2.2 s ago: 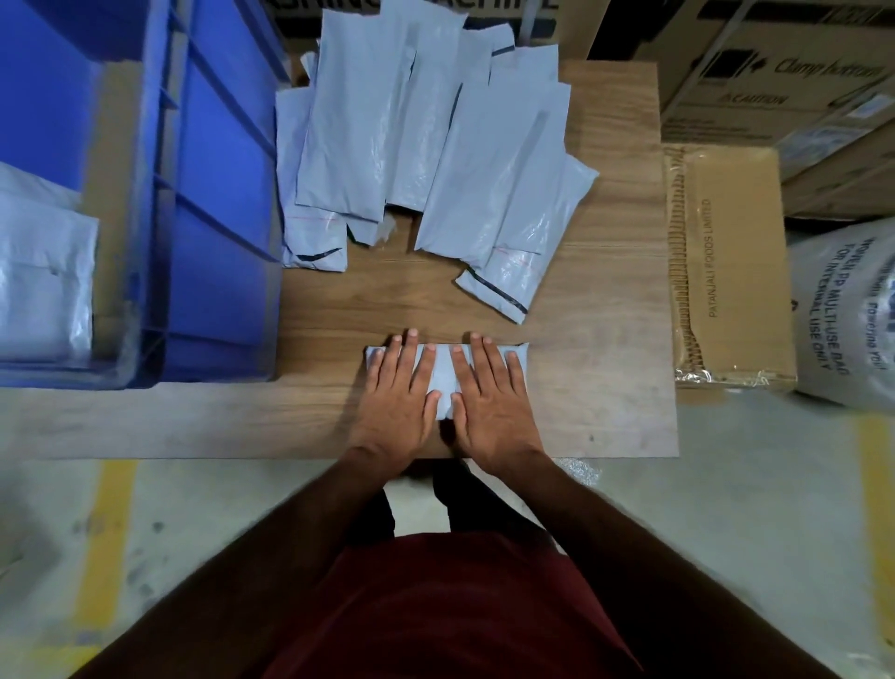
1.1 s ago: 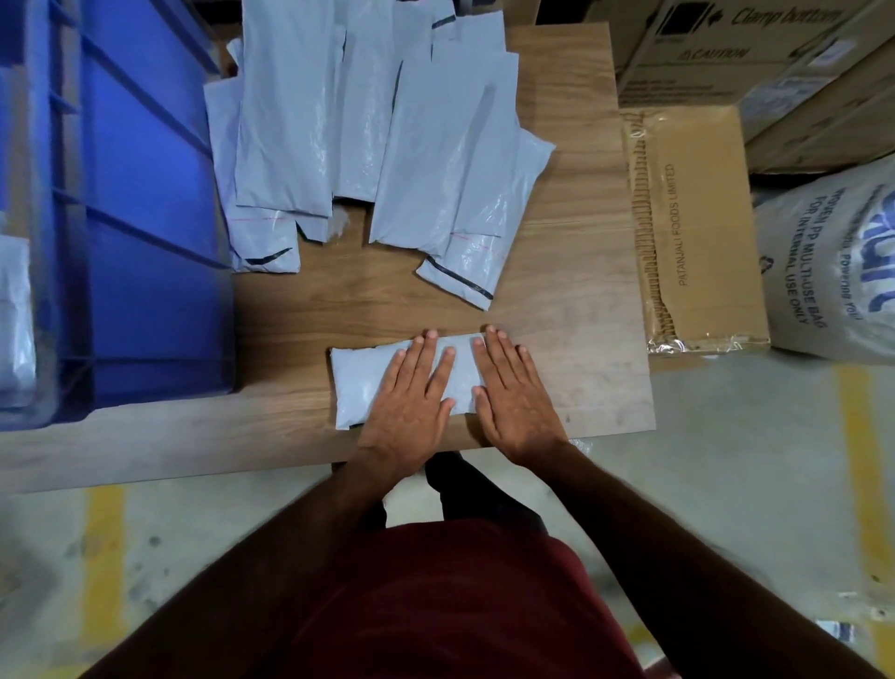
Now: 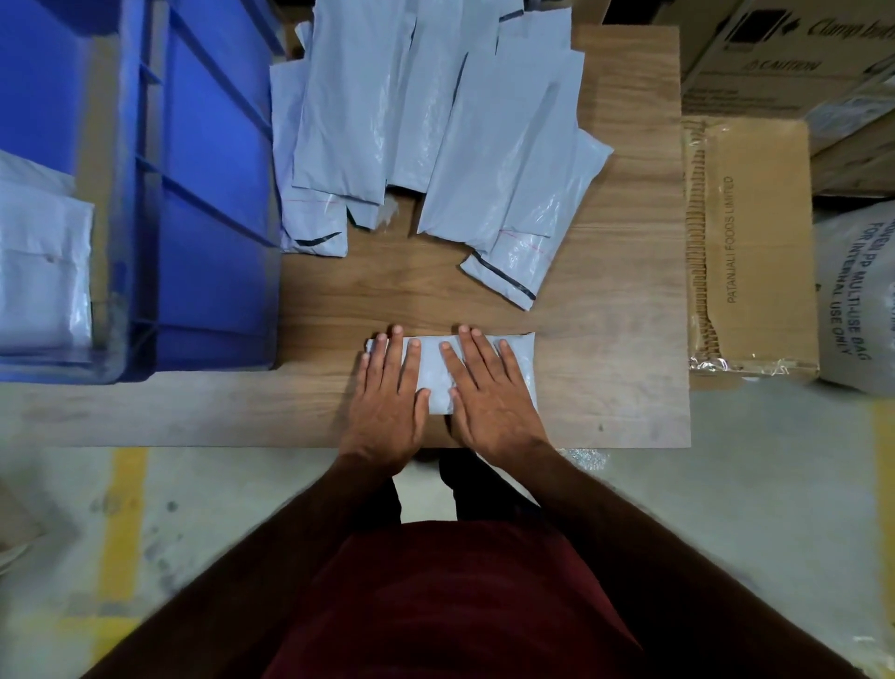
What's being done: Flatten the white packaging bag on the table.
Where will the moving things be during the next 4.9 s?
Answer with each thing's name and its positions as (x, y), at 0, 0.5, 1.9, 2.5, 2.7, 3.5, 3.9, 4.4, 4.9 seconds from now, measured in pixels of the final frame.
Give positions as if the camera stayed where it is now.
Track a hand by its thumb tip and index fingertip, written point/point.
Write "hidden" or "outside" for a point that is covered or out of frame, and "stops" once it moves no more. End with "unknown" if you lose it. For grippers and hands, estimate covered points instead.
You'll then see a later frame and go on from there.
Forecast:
white packaging bag: (450, 374) (448, 378) (448, 378) (441, 367) (444, 354) stops
left hand: (420, 389)/(408, 342) (388, 396)/(376, 350) (417, 411)/(430, 355) (394, 375)/(434, 312) (397, 354)/(418, 305) (432, 367)/(422, 318) (457, 374)/(454, 324) (439, 379)/(436, 329) (406, 366)/(395, 320)
right hand: (458, 390)/(454, 344) (426, 400)/(418, 352) (484, 422)/(481, 356) (485, 382)/(464, 319) (493, 354)/(478, 299) (471, 366)/(474, 319) (490, 373)/(495, 325) (475, 379)/(481, 330) (443, 376)/(445, 329)

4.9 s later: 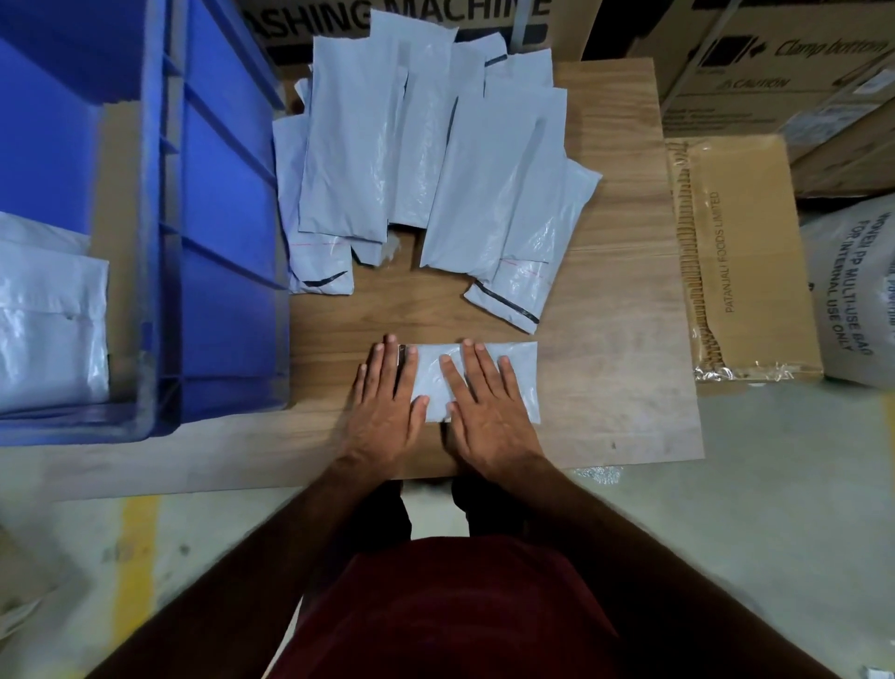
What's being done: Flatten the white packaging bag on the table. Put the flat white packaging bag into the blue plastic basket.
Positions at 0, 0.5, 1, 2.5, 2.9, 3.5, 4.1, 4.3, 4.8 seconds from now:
white packaging bag: (454, 382) (457, 383) (456, 358) (39, 316) (79, 323) (52, 318) (59, 323) stops
left hand: (418, 397)/(404, 351) (421, 425)/(422, 364) (402, 416)/(417, 358) (13, 260)/(71, 258) (23, 281)/(97, 276) (36, 296)/(92, 274) outside outside/(8, 130) (286, 214)/(289, 148)
right hand: (455, 404)/(453, 357) (471, 427)/(477, 366) (507, 394)/(475, 342) (10, 377)/(65, 296) unknown

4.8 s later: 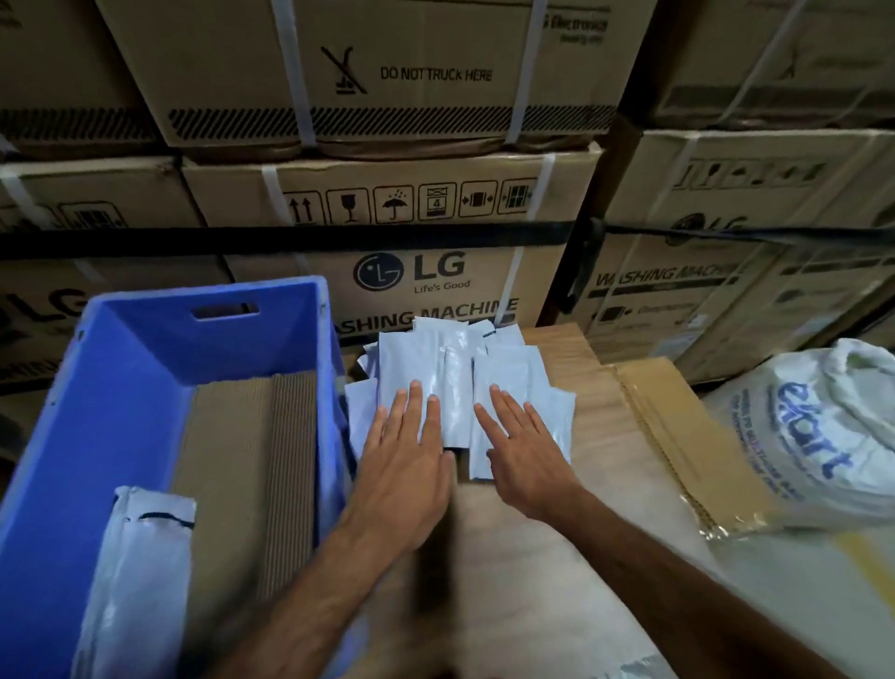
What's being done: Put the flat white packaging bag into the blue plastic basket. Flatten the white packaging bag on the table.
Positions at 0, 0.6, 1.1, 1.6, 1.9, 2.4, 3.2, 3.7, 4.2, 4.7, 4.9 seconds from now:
white packaging bag: (501, 409) (501, 408) (506, 437) (521, 591) stops
left hand: (442, 453)/(426, 411) (535, 446)/(487, 420) (510, 480)/(490, 449) (505, 657)/(498, 591) (508, 606)/(484, 564) (509, 604)/(482, 560) (552, 610)/(531, 558) (531, 622)/(507, 572) (496, 626)/(472, 577) (508, 648)/(489, 584) (504, 628)/(499, 576)
right hand: (491, 453)/(480, 403) (542, 416)/(507, 388) (543, 439)/(516, 415) (576, 635)/(542, 591) (539, 601)/(521, 557) (535, 602)/(519, 553) (574, 596)/(564, 547) (556, 611)/(542, 559) (528, 623)/(509, 569) (548, 646)/(533, 573) (559, 625)/(536, 566)

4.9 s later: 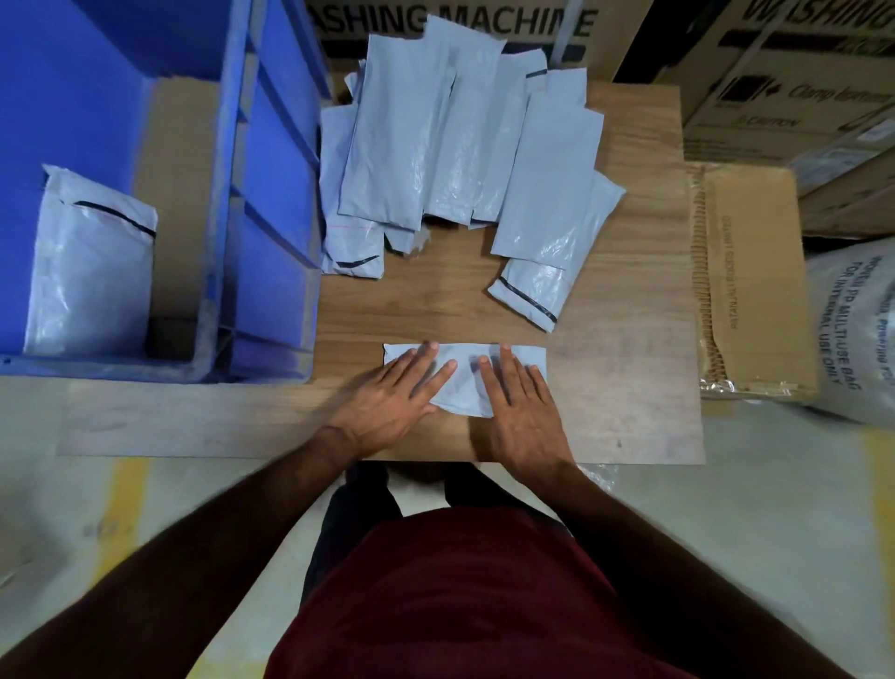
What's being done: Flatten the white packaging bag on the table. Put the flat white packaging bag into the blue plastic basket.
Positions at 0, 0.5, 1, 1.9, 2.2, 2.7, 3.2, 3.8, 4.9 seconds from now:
white packaging bag: (464, 378) (462, 377) (459, 370) (457, 367) (458, 366) (458, 369) (458, 368) (454, 287) (51, 206)
left hand: (435, 399)/(445, 356) (414, 381)/(449, 327) (430, 392)/(422, 345) (474, 400)/(479, 352) (458, 393)/(459, 347) (430, 390)/(410, 342) (418, 388)/(419, 353) (373, 326)/(421, 272) outside/(10, 205)
right hand: (494, 414)/(490, 359) (511, 388)/(494, 326) (460, 392)/(456, 346) (510, 392)/(521, 347) (493, 396)/(500, 349) (456, 393)/(456, 345) (464, 406)/(464, 351) (510, 331)/(476, 263) (72, 275)/(64, 198)

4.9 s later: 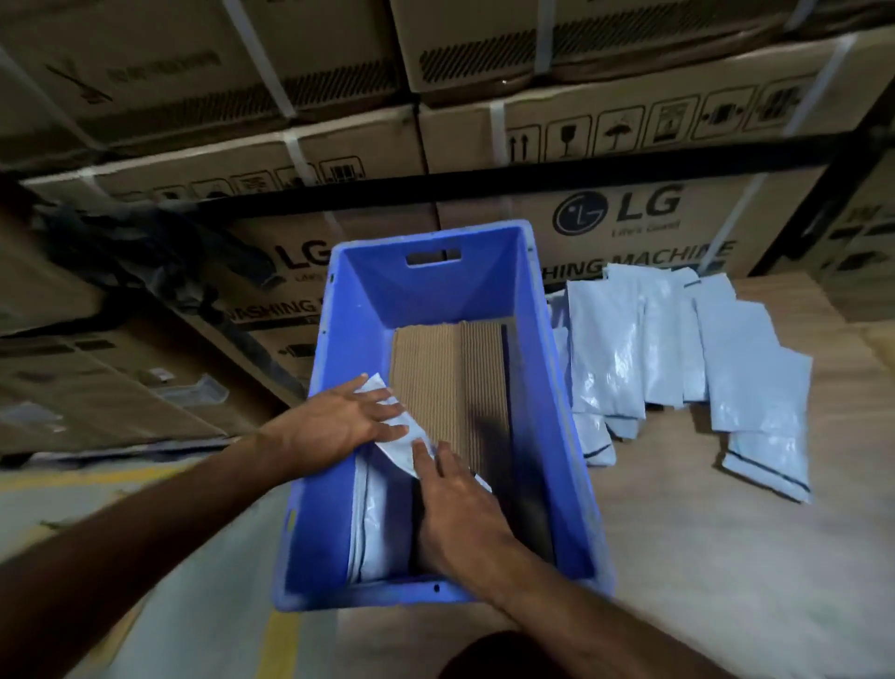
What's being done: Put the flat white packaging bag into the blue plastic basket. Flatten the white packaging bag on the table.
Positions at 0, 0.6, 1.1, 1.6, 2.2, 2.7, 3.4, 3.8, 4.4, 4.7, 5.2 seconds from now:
white packaging bag: (413, 445) (399, 493) (399, 482) stops
white packaging bag: (606, 347) (606, 347) (606, 347) (606, 347) (606, 347) (606, 347) (599, 340) (627, 367) (735, 566) (726, 565) (725, 569)
left hand: (356, 438)/(369, 446) (389, 436)/(421, 455) (399, 470)/(424, 452) (397, 468)/(419, 448) (457, 392)/(464, 357) (661, 369)/(633, 323) (637, 388)/(591, 364) (657, 417)/(635, 375) (712, 629)/(692, 559) (705, 594)/(673, 540) (739, 597)/(716, 541)
right hand: (437, 501)/(424, 438) (352, 552)/(407, 495) unknown

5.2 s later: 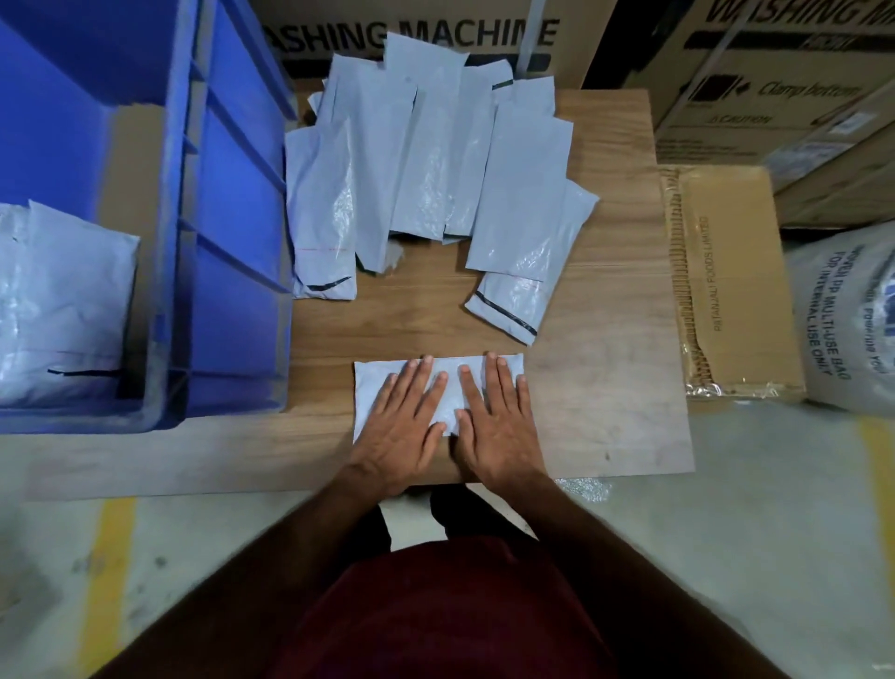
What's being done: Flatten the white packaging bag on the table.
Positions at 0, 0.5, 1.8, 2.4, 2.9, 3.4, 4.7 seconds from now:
left hand: (437, 421)/(435, 373) (471, 424)/(471, 376) (415, 435)/(394, 377) (399, 417)/(410, 364) (381, 371)/(370, 329) (401, 418)/(393, 368) (409, 422)/(392, 370)
right hand: (466, 411)/(471, 368) (504, 406)/(515, 362) (436, 418)/(436, 373) (479, 429)/(461, 366) (482, 397)/(463, 346) (430, 419)/(433, 370) (434, 424)/(437, 374)

